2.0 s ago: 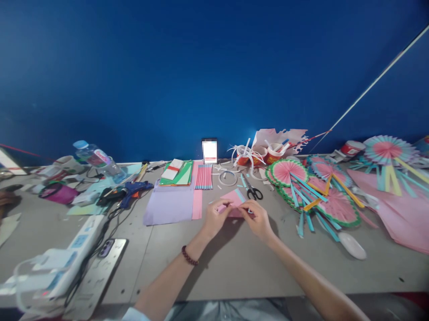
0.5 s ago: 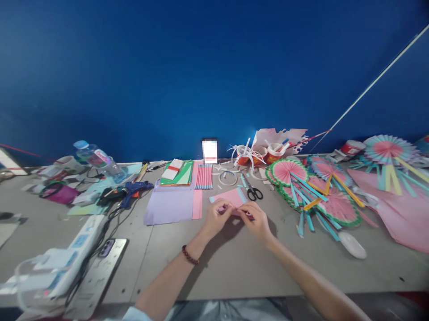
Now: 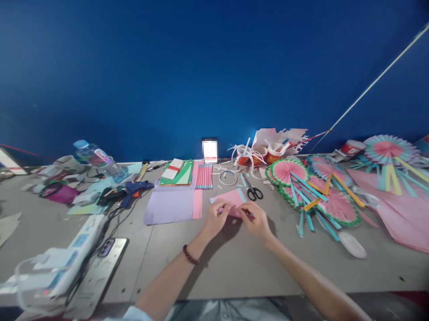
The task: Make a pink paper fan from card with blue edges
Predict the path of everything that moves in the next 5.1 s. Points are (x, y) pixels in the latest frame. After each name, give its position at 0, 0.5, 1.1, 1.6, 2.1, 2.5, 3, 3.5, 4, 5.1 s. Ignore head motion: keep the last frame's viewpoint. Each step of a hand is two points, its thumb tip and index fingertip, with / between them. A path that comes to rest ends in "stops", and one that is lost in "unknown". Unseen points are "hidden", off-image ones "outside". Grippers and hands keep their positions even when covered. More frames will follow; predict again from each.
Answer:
pink card with blue edges: (230, 199) (231, 200) (230, 201) (229, 203) (228, 202) (230, 197) (222, 185) (234, 223) (229, 227) (226, 226)
left hand: (231, 203)/(234, 209) (231, 203)/(232, 207) (224, 197)/(223, 202) (222, 196)/(219, 203) (216, 192)/(216, 200) (220, 199)/(220, 196) (235, 207)/(228, 196) (215, 196)/(216, 193) (213, 202)/(216, 201) (211, 208)/(216, 206)
right hand: (240, 210)/(238, 212) (242, 208)/(240, 212) (242, 207)/(241, 210) (243, 206)/(241, 208) (246, 204)/(243, 202) (250, 203)/(246, 200) (244, 215)/(237, 197) (250, 195)/(247, 185) (240, 198)/(237, 201) (238, 207)/(233, 207)

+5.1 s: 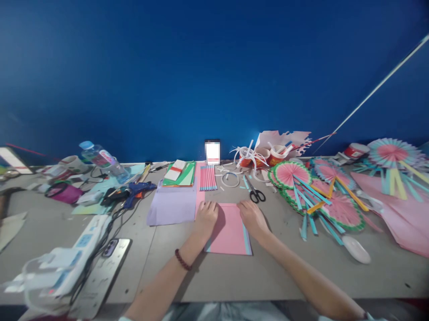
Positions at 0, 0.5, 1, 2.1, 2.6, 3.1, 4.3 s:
left hand: (214, 211)/(219, 208) (222, 222)/(222, 206) (221, 221)/(221, 206) (219, 222)/(220, 205) (219, 221)/(222, 206) (222, 223)/(225, 208) (242, 230)/(237, 209)
right hand: (242, 210)/(236, 210) (246, 220)/(234, 207) (247, 220)/(238, 208) (246, 220)/(238, 208) (247, 221)/(237, 210) (245, 210)/(238, 208) (242, 209)/(240, 208)

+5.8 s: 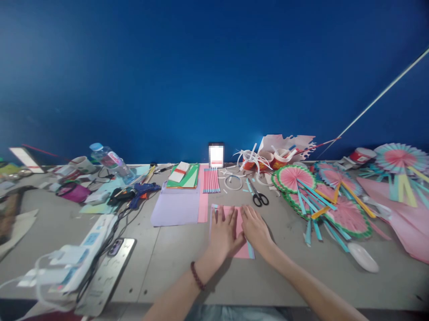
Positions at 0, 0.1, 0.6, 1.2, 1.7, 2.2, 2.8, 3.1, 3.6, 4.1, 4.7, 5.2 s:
pink card with blue edges: (239, 229) (239, 229) (236, 234) (231, 231) (231, 231) (231, 231) (232, 232) (232, 232) (234, 233) (231, 207) (230, 204) (230, 203)
left hand: (242, 232)/(238, 209) (242, 232)/(239, 209) (233, 224)/(230, 207) (220, 214)/(224, 204) (214, 207)/(218, 209) (213, 209)/(218, 208) (215, 208)/(217, 207) (214, 208)/(217, 209) (214, 209)/(220, 210) (215, 201)/(222, 199) (226, 225)/(229, 223) (229, 222)/(233, 221)
right hand: (247, 221)/(239, 210) (248, 222)/(238, 210) (247, 221)/(238, 210) (247, 221)/(237, 210) (247, 220)/(238, 210) (247, 210)/(240, 207) (247, 209)/(242, 209) (246, 207)/(242, 206) (247, 208)/(244, 210) (254, 201)/(249, 199) (250, 222)/(244, 222) (251, 221)/(243, 221)

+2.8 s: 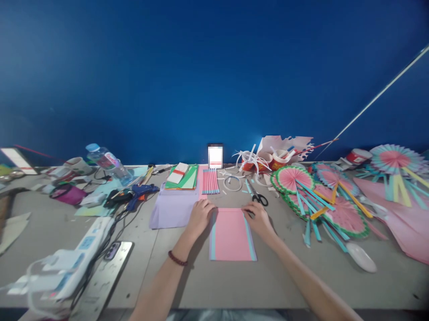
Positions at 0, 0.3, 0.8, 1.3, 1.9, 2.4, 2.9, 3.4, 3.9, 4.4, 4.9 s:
pink card with blue edges: (232, 234) (232, 234) (234, 235) (231, 209) (230, 205) (230, 204) (230, 201) (230, 200) (230, 200) (230, 199) (241, 204)
left hand: (215, 209)/(217, 209) (214, 209)/(217, 211) (214, 211)/(219, 211) (215, 203)/(222, 200) (226, 226)/(229, 224) (229, 224)/(233, 223) (230, 216)/(234, 217) (240, 221)/(242, 219) (240, 221)/(242, 219) (240, 219)/(241, 216) (242, 205)/(244, 201)
right hand: (246, 210)/(242, 210) (246, 208)/(242, 208) (247, 209)/(244, 211) (255, 202)/(249, 200) (250, 224)/(244, 223) (251, 222)/(243, 222) (248, 214)/(246, 216) (248, 214)/(246, 217) (248, 213)/(247, 217) (247, 216)/(246, 215) (248, 200)/(244, 199)

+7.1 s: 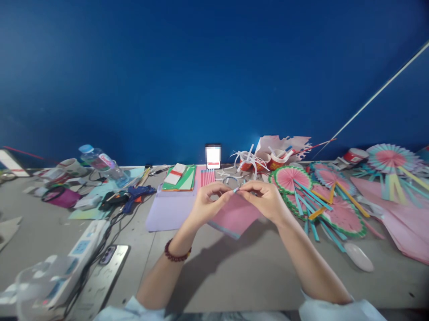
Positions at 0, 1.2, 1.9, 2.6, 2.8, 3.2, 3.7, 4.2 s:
pink card with blue edges: (237, 215) (241, 225) (238, 221) (234, 223) (237, 221) (234, 217) (233, 222) (234, 217)

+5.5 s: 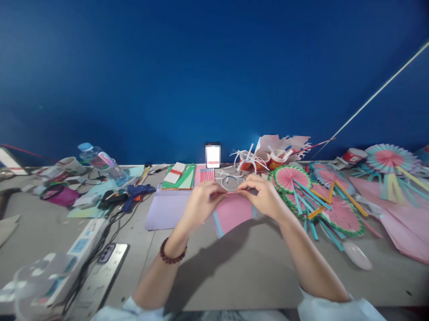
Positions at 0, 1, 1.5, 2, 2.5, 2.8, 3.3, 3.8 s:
pink card with blue edges: (233, 213) (239, 219) (236, 216) (237, 218) (236, 217) (235, 218) (231, 214) (234, 220)
left hand: (227, 194)/(228, 196) (227, 192)/(230, 194) (226, 192)/(229, 194) (232, 195)/(234, 183) (228, 193)/(229, 180) (228, 192)/(227, 180) (229, 191)/(227, 184) (228, 188)/(223, 172)

